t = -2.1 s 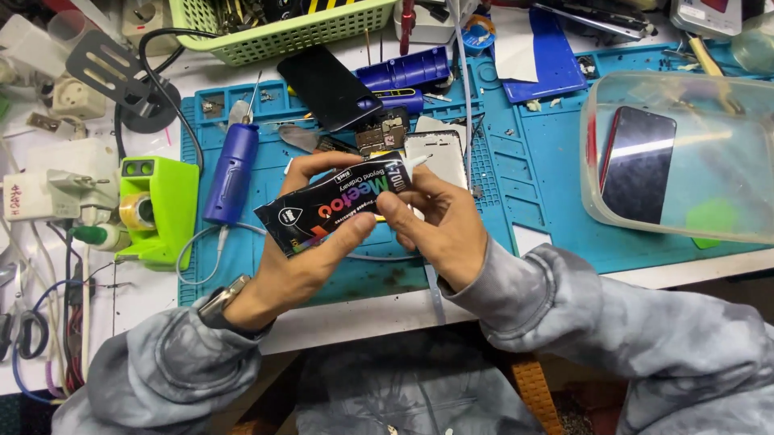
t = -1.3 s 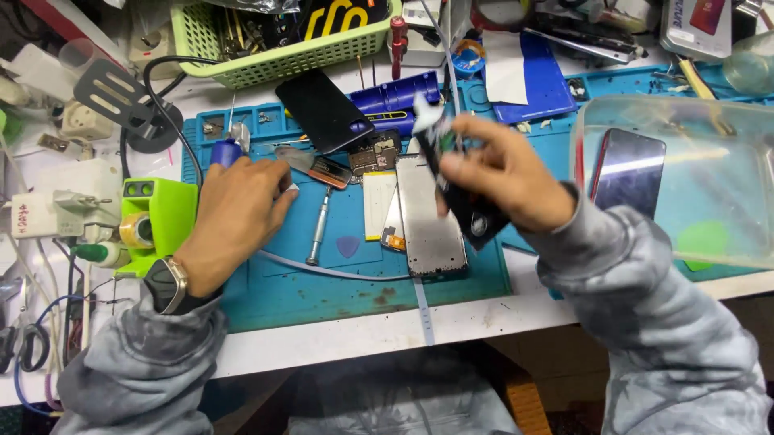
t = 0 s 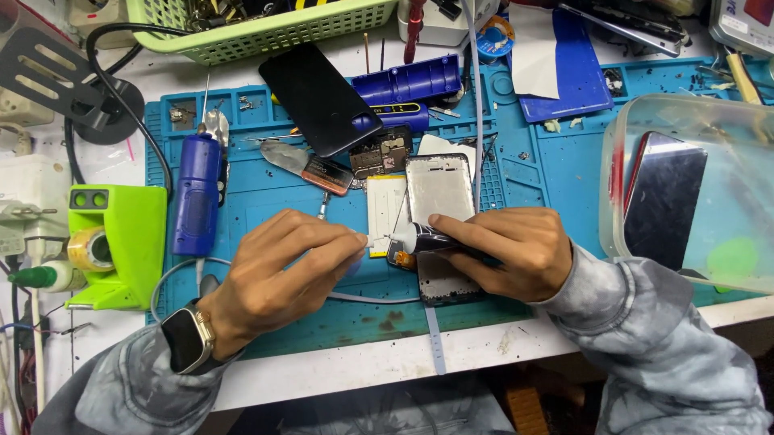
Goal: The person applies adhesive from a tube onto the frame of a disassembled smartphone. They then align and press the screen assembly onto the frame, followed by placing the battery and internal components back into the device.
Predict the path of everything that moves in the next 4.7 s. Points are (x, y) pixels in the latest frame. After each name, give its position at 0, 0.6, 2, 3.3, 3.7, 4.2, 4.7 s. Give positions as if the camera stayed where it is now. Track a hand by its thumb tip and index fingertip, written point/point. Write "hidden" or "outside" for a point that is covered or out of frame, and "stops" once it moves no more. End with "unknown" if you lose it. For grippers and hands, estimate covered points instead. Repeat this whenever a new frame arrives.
black Meetoo adhesive tube: (445, 243) (444, 245) (433, 258) (439, 255) (426, 217) (437, 233) (257, 105)
small white tube cap: (365, 240) (367, 240) (378, 259) (373, 258) (352, 239) (361, 255) (237, 148)
left hand: (353, 242)/(367, 248) (356, 239)/(369, 244) (385, 268)/(381, 245) (377, 262)/(364, 260) (358, 248)/(342, 249) (365, 261)/(348, 258) (243, 146)/(230, 166)
right hand: (449, 243)/(436, 224) (447, 247)/(435, 224) (445, 256)/(428, 241) (443, 254)/(431, 221) (439, 246)/(450, 179) (454, 249)/(453, 202) (480, 182)/(485, 151)

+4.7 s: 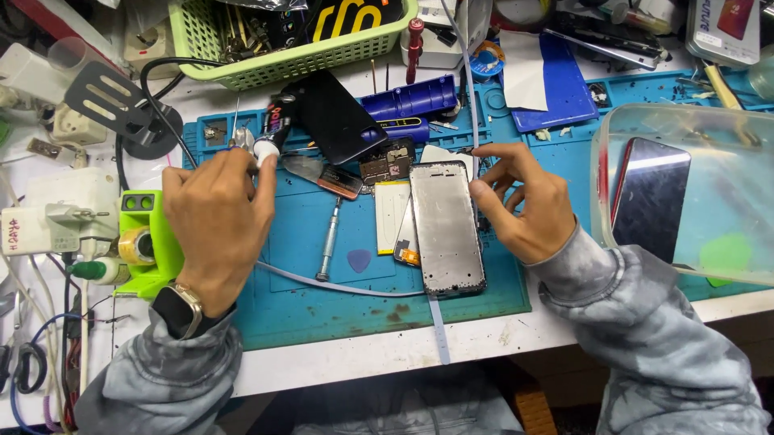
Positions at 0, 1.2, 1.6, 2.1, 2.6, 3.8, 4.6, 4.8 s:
small white tube cap: (261, 157) (268, 174) stops
silver and black phone frame: (446, 228) (446, 228) (436, 236) (440, 238) (437, 243) (504, 209) (491, 260) (489, 260)
phone screen with white backing: (409, 226) (409, 226) (409, 226) (409, 226) (409, 226) (409, 226) (446, 206) (445, 205)
left hand: (267, 154)/(256, 171) (404, 277)/(399, 229) (402, 272)/(420, 203) (371, 242)/(460, 200) (400, 205)/(453, 182) (495, 257)/(458, 170) (443, 202)/(439, 151) (446, 191)/(434, 141)
right hand: (473, 181)/(476, 154) (483, 289)/(505, 203) (486, 286)/(498, 204) (491, 287)/(502, 221) (500, 292)/(506, 233) (591, 221)/(536, 174) (574, 249)/(529, 208) (569, 255)/(527, 211)

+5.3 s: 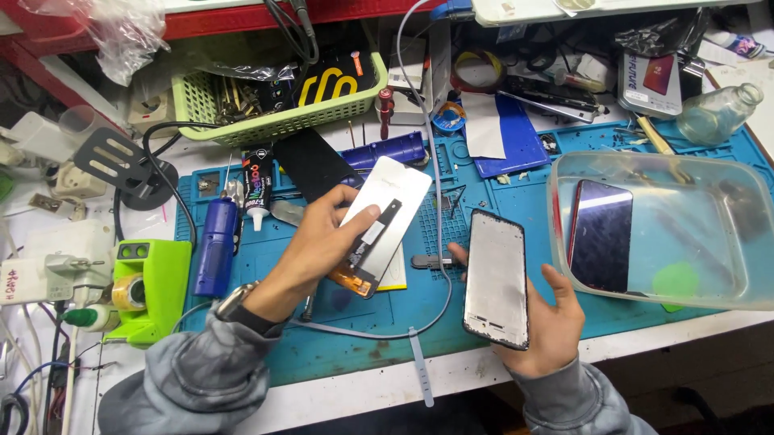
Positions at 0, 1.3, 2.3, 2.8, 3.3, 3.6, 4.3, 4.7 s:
silver and black phone frame: (496, 279) (404, 214) (421, 210) (421, 211) (409, 229) (400, 245) (393, 274) (394, 276)
phone screen with white backing: (380, 225) (307, 202) (339, 233) (342, 238) (320, 229) (329, 250) (339, 282) (345, 281)
left hand: (374, 207)/(371, 211) (323, 249)/(309, 179) (356, 272)/(337, 205) (360, 273)/(340, 207) (347, 286)/(306, 202) (359, 301)/(313, 217) (368, 337)/(326, 247) (372, 335)/(334, 247)
right hand: (544, 262)/(482, 234) (431, 218)/(402, 162) (437, 237)/(419, 170) (436, 239)/(420, 172) (421, 268)/(407, 181) (410, 291)/(400, 198) (398, 326)/(385, 227) (399, 328)/(384, 230)

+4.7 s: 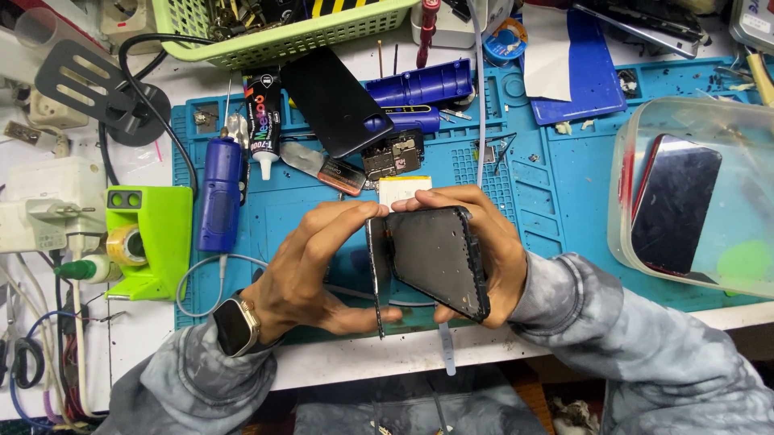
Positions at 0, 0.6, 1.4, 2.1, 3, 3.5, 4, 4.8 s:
silver and black phone frame: (438, 260) (437, 263) (435, 242) (428, 240) (403, 221) (406, 225) (399, 218) (411, 218)
phone screen with white backing: (379, 269) (403, 270) (374, 237) (385, 237) (391, 232) (398, 228) (394, 220) (408, 218)
left hand: (401, 316)/(362, 216) (414, 305)/(384, 211) (396, 298)/(354, 187) (405, 298)/(369, 189) (403, 276)/(364, 172) (408, 289)/(370, 182) (406, 291)/(369, 183) (386, 227)/(364, 159)
right hand: (441, 324)/(428, 199) (433, 325)/(427, 203) (438, 318)/(426, 195) (430, 309)/(419, 192) (404, 292)/(388, 186) (406, 307)/(387, 192) (402, 299)/(387, 191) (443, 231)/(402, 207)

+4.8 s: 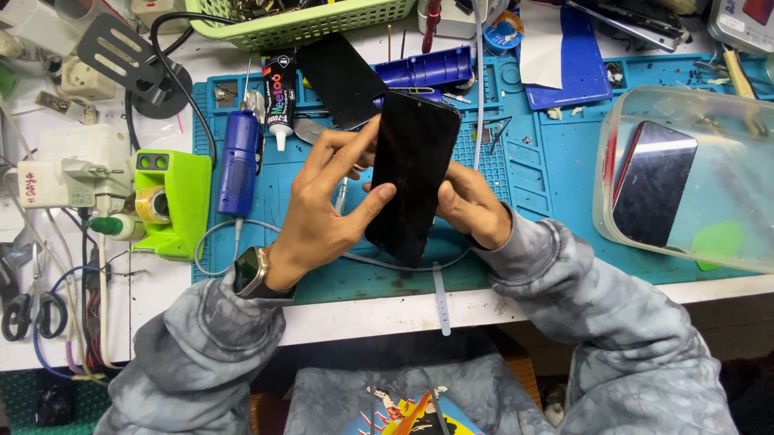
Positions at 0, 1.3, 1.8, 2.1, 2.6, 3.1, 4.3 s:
silver and black phone frame: (414, 179) (390, 172) (400, 155) (398, 158) (398, 162) (399, 163) (401, 172)
phone screen with white backing: (411, 179) (390, 172) (400, 155) (398, 158) (398, 162) (399, 163) (401, 172)
left hand: (391, 186)/(375, 123) (381, 170)/(363, 193) (388, 190)/(383, 168) (390, 188)/(385, 173) (390, 191)/(382, 175) (390, 191)/(381, 177) (382, 179)/(367, 198)
right hand: (441, 191)/(405, 173) (408, 185)/(392, 169) (402, 190)/(402, 135) (398, 192)/(400, 134) (400, 195)/(402, 136) (400, 193)/(400, 135) (403, 190)/(397, 171)

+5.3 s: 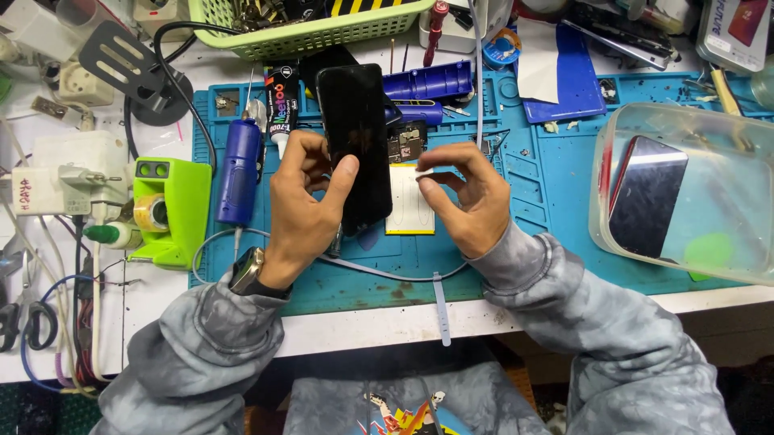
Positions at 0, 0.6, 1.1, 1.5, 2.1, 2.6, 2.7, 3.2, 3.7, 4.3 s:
silver and black phone frame: (357, 147) (409, 163) (424, 150) (442, 134) (401, 173) (392, 173) (392, 175) (330, 149) (352, 168) (350, 166)
phone screen with white backing: (357, 147) (415, 163) (424, 150) (442, 134) (401, 173) (392, 173) (392, 175) (330, 149) (352, 168) (350, 166)
white battery with yellow edges: (410, 199) (410, 199) (410, 199) (410, 199) (410, 199) (410, 199) (410, 199) (412, 198) (424, 203) (440, 177)
left hand: (346, 156)/(337, 160) (362, 212)/(390, 174) (324, 160)/(364, 152) (361, 165)/(376, 161) (382, 180)/(378, 182) (377, 172)/(377, 170) (372, 172)/(373, 157) (288, 135)/(286, 115) (318, 145)/(319, 127) (316, 145)/(320, 128)
right hand: (417, 182)/(421, 152) (403, 213)/(411, 158) (430, 165)/(439, 141) (461, 142)/(458, 124) (412, 175)/(405, 151) (408, 181)/(400, 164) (409, 182)/(399, 166) (393, 228)/(394, 164) (402, 221)/(413, 151) (457, 145)/(460, 136)

